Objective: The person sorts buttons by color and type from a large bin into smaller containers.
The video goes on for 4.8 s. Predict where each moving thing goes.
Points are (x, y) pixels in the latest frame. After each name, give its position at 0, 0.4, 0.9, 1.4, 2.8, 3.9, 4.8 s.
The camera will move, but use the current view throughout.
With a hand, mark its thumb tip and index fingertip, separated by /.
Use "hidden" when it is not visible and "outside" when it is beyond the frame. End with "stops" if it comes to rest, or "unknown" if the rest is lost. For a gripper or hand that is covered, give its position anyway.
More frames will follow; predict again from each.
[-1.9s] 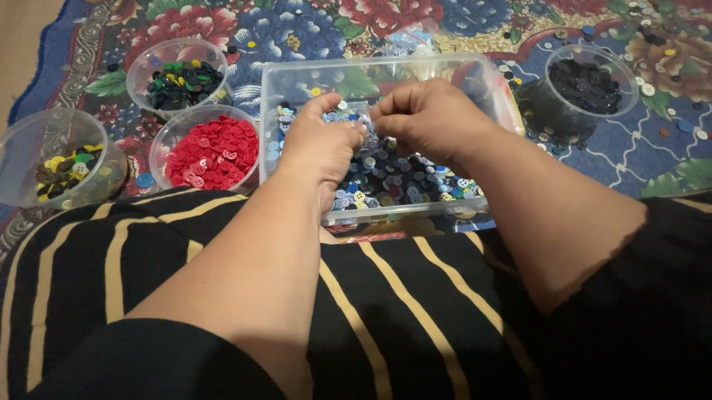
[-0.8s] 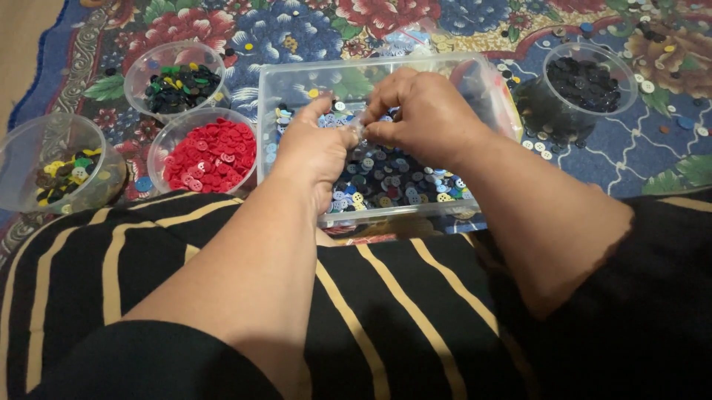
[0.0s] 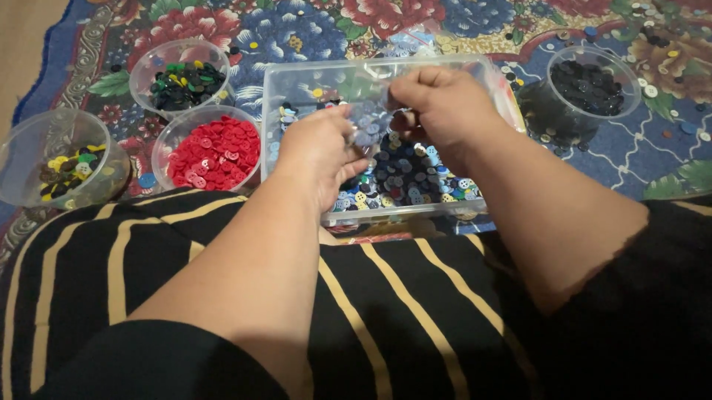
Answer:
left hand: (347, 130)/(361, 107) (366, 137)/(363, 128) (350, 125)/(364, 127) (362, 118)/(366, 127) (365, 105)/(359, 118) (365, 125)/(358, 122) (368, 124)/(358, 119)
right hand: (395, 88)/(393, 95) (409, 76)/(397, 89) (384, 106)/(383, 110) (381, 112)/(383, 105) (376, 95)/(388, 104) (370, 103)/(383, 117) (372, 104)/(389, 107)

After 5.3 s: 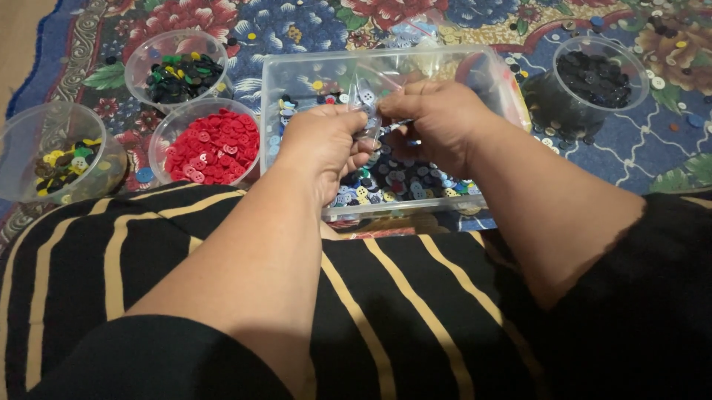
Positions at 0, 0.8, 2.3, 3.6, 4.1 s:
small clear zip bag of blue buttons: (369, 102) (374, 110) (373, 116) (372, 127) (371, 127)
left hand: (359, 117)/(364, 114) (367, 113)/(377, 112) (364, 127)/(373, 136) (366, 124)/(372, 131) (370, 120)/(380, 121)
right hand: (385, 103)/(386, 111) (388, 105)/(388, 104) (387, 106)/(392, 113) (380, 124)/(390, 133) (388, 124)/(380, 119)

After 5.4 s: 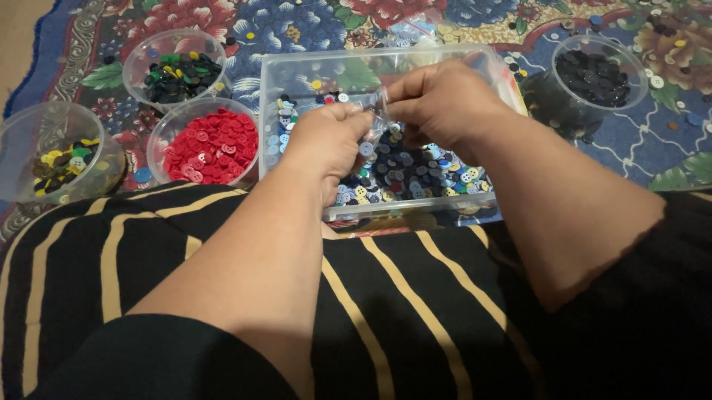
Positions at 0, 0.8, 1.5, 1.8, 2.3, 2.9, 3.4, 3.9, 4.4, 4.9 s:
small clear zip bag of blue buttons: (368, 126) (370, 120) (374, 108) (377, 108) (374, 122) (369, 133) (374, 125) (369, 106) stops
left hand: (367, 118)/(372, 113) (366, 112)/(367, 118) (363, 128)/(356, 113) (359, 123)/(369, 125) (360, 102)/(365, 101) (355, 112)/(357, 99) (358, 122)/(357, 108) (361, 134)/(355, 113) (357, 115)/(350, 107) (355, 119)/(349, 107)
right hand: (389, 112)/(380, 110) (373, 112)/(393, 127) (389, 95)/(398, 105) (390, 93)/(392, 103) (389, 108)/(391, 110) (380, 107)/(391, 115) (376, 101)/(391, 112) (367, 109)/(386, 124) (382, 127)/(385, 136) (375, 129)/(384, 132)

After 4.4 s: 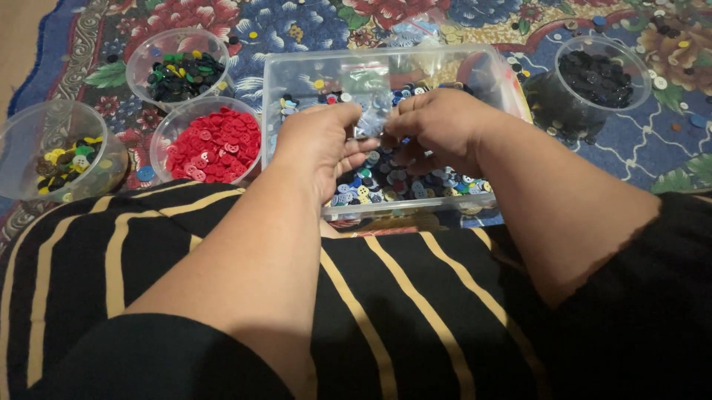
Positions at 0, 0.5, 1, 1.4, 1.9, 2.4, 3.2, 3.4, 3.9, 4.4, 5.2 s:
small clear zip bag of blue buttons: (368, 102) (367, 107) (367, 110) (369, 112) (370, 119) (352, 116) (366, 120) (365, 121) (374, 136) (356, 116) (367, 128)
left hand: (359, 115)/(352, 107) (357, 119)/(351, 107) (359, 122)/(355, 104) (365, 140)/(352, 116) (367, 123)/(361, 122) (339, 117)/(338, 112) (362, 120)/(362, 119) (364, 125)/(361, 117) (384, 128)/(379, 116) (353, 120)/(355, 120) (362, 143)/(361, 126)
right hand: (384, 127)/(387, 136) (376, 129)/(386, 132) (373, 122)/(386, 126) (376, 123)/(389, 128) (376, 124)/(386, 125) (391, 166)/(391, 159) (391, 93)/(402, 96) (385, 102)/(386, 99) (386, 125)/(379, 128) (411, 146)/(414, 138) (379, 112)/(379, 110)

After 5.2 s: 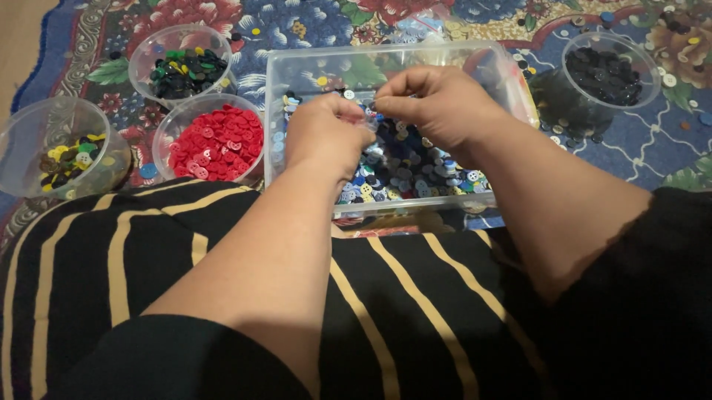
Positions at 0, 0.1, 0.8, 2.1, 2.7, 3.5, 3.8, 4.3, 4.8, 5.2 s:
small clear zip bag of blue buttons: (368, 124) (367, 129) (362, 125) (345, 116) (346, 119) (349, 126) (351, 127) (339, 115) hidden hidden
left hand: (364, 140)/(363, 122) (370, 143)/(366, 124) (354, 130)/(362, 125) (335, 125)/(336, 117) (339, 128)/(337, 120) (338, 134)/(342, 126) (340, 142)/(355, 132) (323, 134)/(326, 118) (327, 139)/(327, 125) (336, 143)/(339, 135)
right hand: (381, 108)/(381, 106) (376, 122)/(375, 122) (399, 158)/(405, 158) (414, 132)/(407, 130) (389, 155)/(386, 150) (365, 113)/(373, 109) (355, 133)/(358, 129) (390, 116)/(369, 93) (358, 135)/(362, 128) (361, 120)/(370, 120)

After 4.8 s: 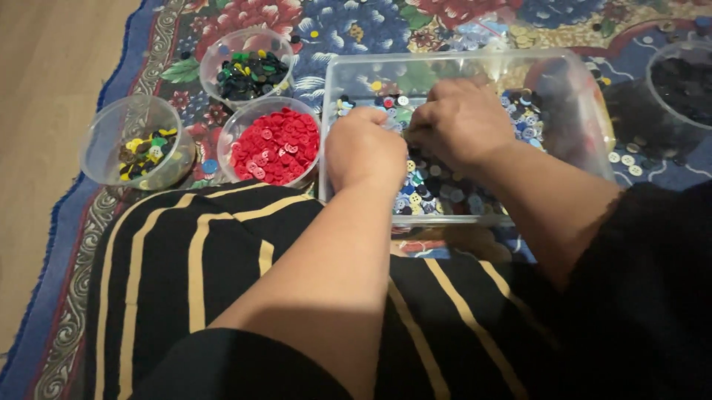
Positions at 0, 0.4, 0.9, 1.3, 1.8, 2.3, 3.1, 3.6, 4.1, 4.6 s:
small clear zip bag of blue buttons: hidden hidden hidden (397, 128) (396, 127) (385, 120) (392, 126) (396, 120) (413, 115) (388, 102)
left hand: (384, 140)/(384, 126) (392, 145)/(395, 137) (381, 146)/(380, 135) (393, 143)/(390, 129) (395, 140)/(401, 126) (373, 137)/(378, 119) (388, 136)/(381, 125) (399, 138)/(399, 117) (404, 121)/(401, 100) (392, 117)/(379, 117)
right hand: (414, 137)/(418, 130) (416, 121)/(425, 121) (407, 136)/(410, 126) (407, 139)/(409, 138) (408, 131)/(412, 129) (445, 117)/(438, 111) (410, 149)/(411, 142) (410, 126)/(414, 127) (438, 120)/(439, 117) (447, 154)/(448, 146)

